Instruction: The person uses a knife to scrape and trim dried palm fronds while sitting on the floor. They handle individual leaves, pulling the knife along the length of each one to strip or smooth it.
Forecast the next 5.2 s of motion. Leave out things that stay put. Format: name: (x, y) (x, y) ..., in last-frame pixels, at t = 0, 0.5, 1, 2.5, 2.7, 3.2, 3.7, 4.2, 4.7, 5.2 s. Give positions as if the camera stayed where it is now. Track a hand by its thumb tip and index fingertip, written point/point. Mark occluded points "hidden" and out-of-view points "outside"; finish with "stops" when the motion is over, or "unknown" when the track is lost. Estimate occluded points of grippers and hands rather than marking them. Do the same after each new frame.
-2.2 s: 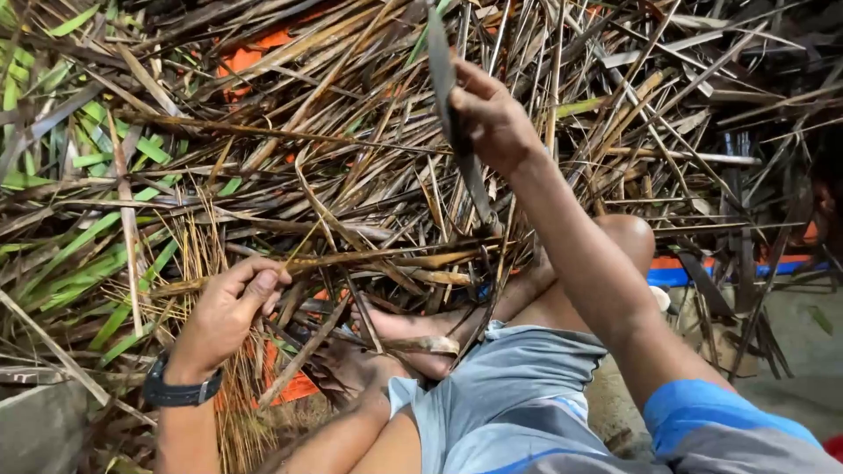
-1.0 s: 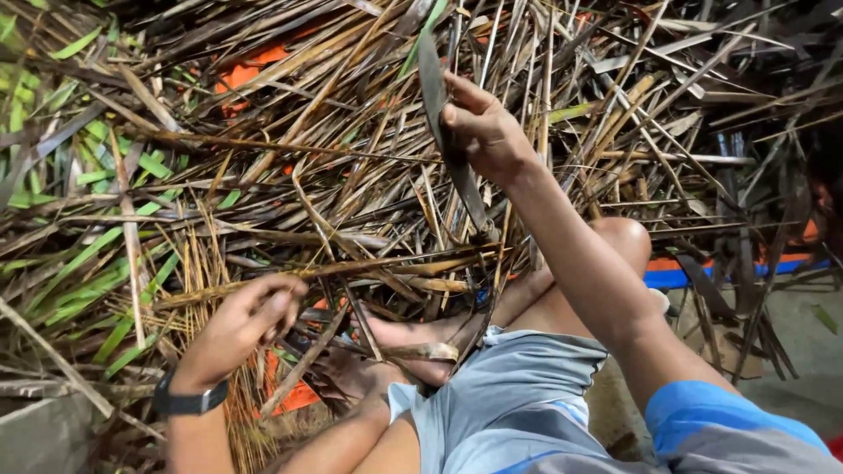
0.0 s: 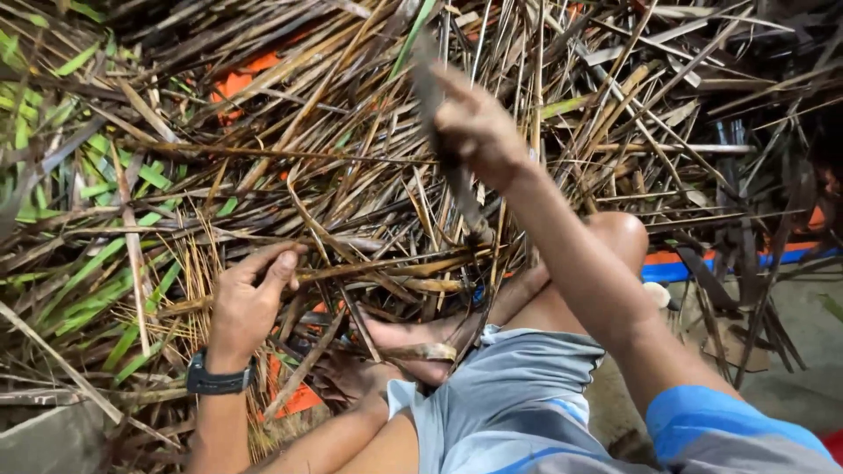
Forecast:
large knife: (444, 138) (422, 140) (422, 152) (402, 154) (369, 200) (448, 106) (383, 190) (531, 74) (411, 172) (437, 124)
thin palm midrib: (314, 240) (309, 251) (315, 261) (289, 250) (297, 248) (296, 266) (295, 248) (143, 260) (184, 249) (272, 276)
left hand: (294, 259)/(305, 248) (287, 272)/(300, 260) (293, 279)/(312, 274) (266, 266)/(282, 262) (274, 261)/(290, 258) (273, 282)/(289, 275) (282, 259)/(299, 253) (130, 268)/(152, 258) (133, 270)/(150, 257) (248, 294)/(266, 283)
right hand: (431, 128)/(433, 61) (413, 127)/(401, 83) (411, 145)/(394, 118) (395, 152)/(375, 96) (354, 201)/(330, 153) (436, 78)/(438, 33) (362, 173)/(342, 146) (527, 58)/(524, 14) (388, 146)/(365, 121) (422, 96)/(421, 101)

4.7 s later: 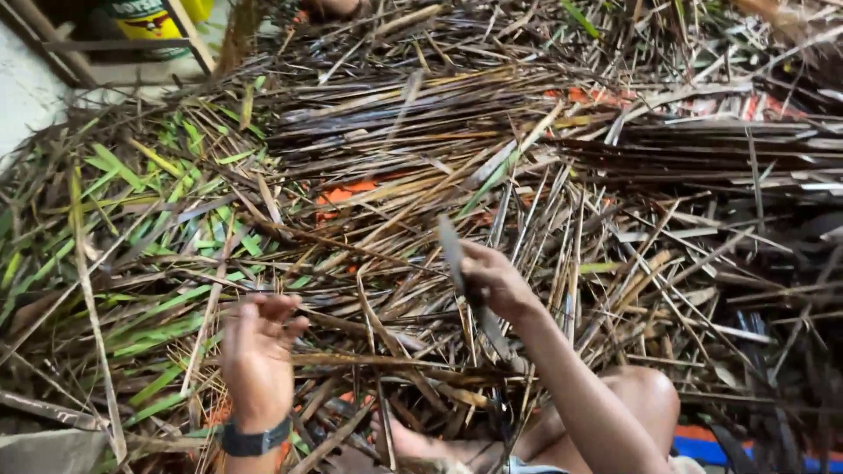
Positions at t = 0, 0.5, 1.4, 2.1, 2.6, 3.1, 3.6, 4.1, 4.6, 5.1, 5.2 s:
large knife: (470, 290) (495, 260) (437, 281) (464, 240) (499, 236) (449, 268) (435, 287) (485, 239) (460, 250) (424, 298) (423, 295)
thin palm midrib: (290, 303) (325, 352) (447, 266) (442, 280) (429, 262) (434, 295) (435, 295) (441, 286) (442, 289) (435, 303) (433, 301)
left hand: (250, 308)/(267, 301) (300, 363)/(318, 357) (419, 303)/(427, 299) (423, 293)/(433, 306) (408, 301)/(415, 308) (422, 310)/(430, 317) (422, 312)/(436, 298) (416, 314)/(431, 293) (415, 320)/(430, 299) (412, 329)/(427, 308) (413, 336)/(427, 317)
right hand: (460, 265)/(442, 246) (487, 238)/(486, 241) (447, 279)/(444, 295) (477, 251)/(469, 280) (496, 243)/(487, 268) (461, 272)/(460, 300) (456, 286)/(455, 319) (490, 245)/(480, 273) (473, 261)/(464, 288) (447, 293)/(447, 327) (445, 293)/(442, 327)

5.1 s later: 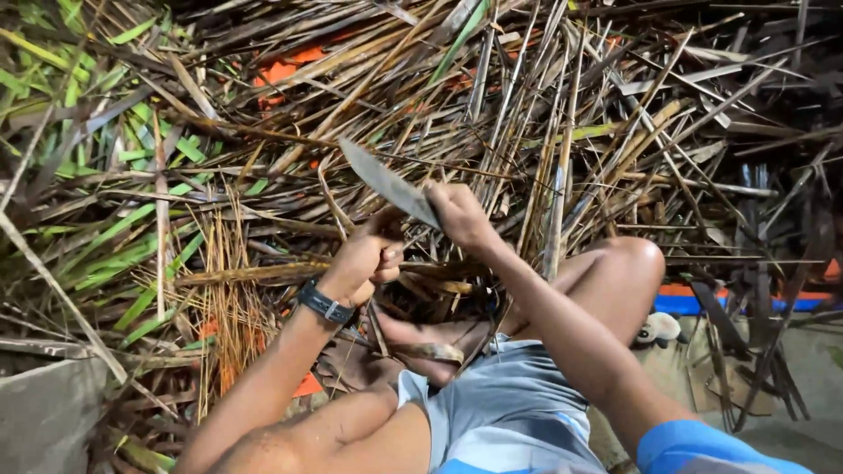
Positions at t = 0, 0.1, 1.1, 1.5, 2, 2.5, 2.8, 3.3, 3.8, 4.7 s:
large knife: (402, 192) (400, 189) (486, 131) (499, 130) (501, 121) (469, 128) (438, 148) (408, 164) (402, 182) (402, 193)
thin palm midrib: (415, 195) (413, 192) (224, 213) (198, 219) hidden hidden hidden hidden hidden hidden
long brown palm leaf: (310, 140) (310, 140) (310, 140) (310, 140) (316, 156) (343, 74) (483, 74) (478, 68) (456, 105) (495, 102)
left hand: (393, 228)/(407, 202) (395, 235)/(408, 211) (220, 258)/(230, 233) (203, 242)/(207, 232) (301, 179)/(294, 181) (324, 127)/(326, 120) (413, 155)/(423, 136) (415, 205)/(423, 180) (411, 207)/(417, 215) (407, 231)/(418, 215)
right hand: (428, 184)/(432, 223) (425, 184)/(426, 223) (487, 132)/(484, 169) (508, 113)/(486, 145) (506, 121)/(493, 150) (481, 132)/(466, 156) (451, 145)/(448, 178) (434, 181)/(428, 194) (428, 194)/(431, 208) (430, 200)/(426, 176)

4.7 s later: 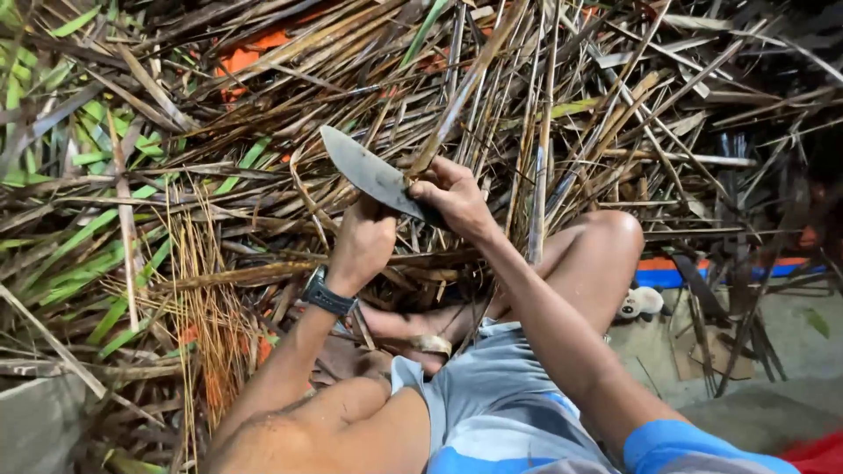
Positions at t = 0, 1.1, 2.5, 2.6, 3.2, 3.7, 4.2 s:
large knife: (382, 180) (399, 176) (394, 189) (402, 173) (535, 84) (592, 113) (409, 166)
long brown palm leaf: (468, 82) (453, 81) (463, 87) (465, 83) (499, 176) (531, 184) (570, 176)
thin palm midrib: hidden hidden hidden hidden (320, 231) (198, 264) (370, 191)
left hand: (391, 220)/(401, 203) (377, 188)/(380, 182) (369, 187)/(380, 178) (369, 193)/(383, 196) (295, 250)/(304, 257) (186, 272)/(191, 274) (364, 200)/(372, 198)
right hand: (411, 186)/(406, 162) (411, 194)/(395, 168) (404, 189)/(390, 164) (413, 184)/(404, 164) (530, 98)/(536, 75) (606, 91)/(603, 87) (417, 174)/(405, 137)

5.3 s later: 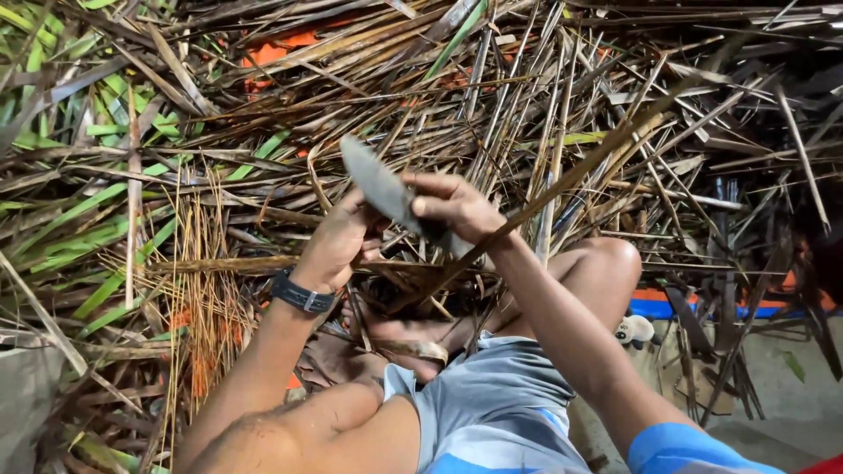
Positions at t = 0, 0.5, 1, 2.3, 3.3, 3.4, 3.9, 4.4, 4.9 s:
large knife: (399, 200) (477, 130) (467, 142) (477, 142) (396, 204) (398, 207) (380, 230) (406, 201) (431, 163)
thin palm midrib: (382, 204) (385, 220) (385, 220) (341, 218) (377, 220) (378, 222) (370, 234) (393, 228) (382, 238)
left hand: (384, 203)/(386, 207) (372, 226)/(377, 229) (362, 232)/(376, 224) (325, 225)/(322, 215) (369, 225)/(373, 221) (372, 228)/(374, 222) (368, 237)/(376, 234) (376, 241)/(382, 232) (366, 250)/(377, 242)
right hand: (411, 206)/(397, 174) (477, 145)/(473, 117) (469, 153)/(465, 124) (480, 161)/(477, 121) (412, 213)/(403, 182) (412, 214)/(402, 185) (393, 233)/(379, 205) (414, 204)/(399, 173) (442, 177)/(434, 147)

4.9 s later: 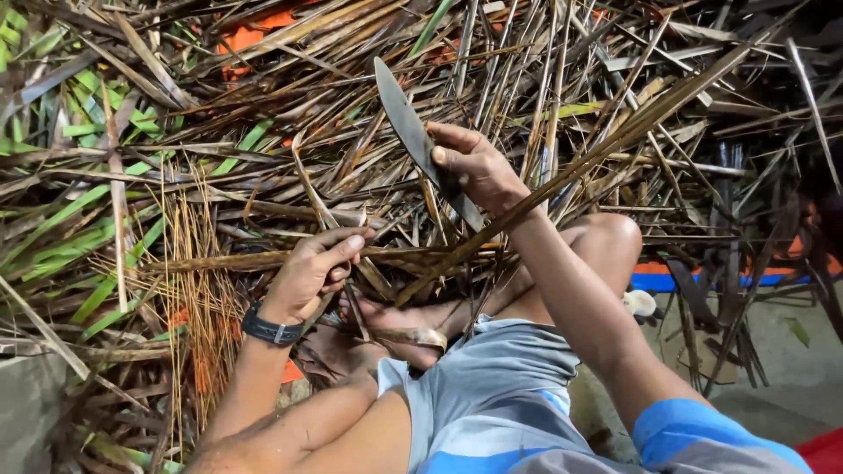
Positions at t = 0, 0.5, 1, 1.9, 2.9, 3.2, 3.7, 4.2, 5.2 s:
large knife: (421, 145) (440, 129) (461, 118) (526, 101) (423, 144) (457, 117) (487, 110) (385, 191) (399, 182)
thin palm midrib: (375, 226) (365, 220) (341, 233) (214, 276) (311, 228) (296, 247) (259, 229) (376, 208) (366, 214)
left hand: (359, 239)/(370, 230) (342, 248)/(342, 235) (320, 248)/(326, 236) (190, 292)/(189, 282) (288, 246)/(294, 236) (275, 266)/(282, 256) (233, 235)/(233, 231) (364, 221)/(366, 203) (350, 234)/(361, 230)
right hand: (434, 159)/(424, 128) (450, 144)/(445, 113) (467, 127)/(465, 97) (526, 92)/(533, 62) (428, 155)/(423, 122) (461, 129)/(460, 95) (490, 124)/(482, 91) (400, 193)/(391, 192) (410, 190)/(388, 162)

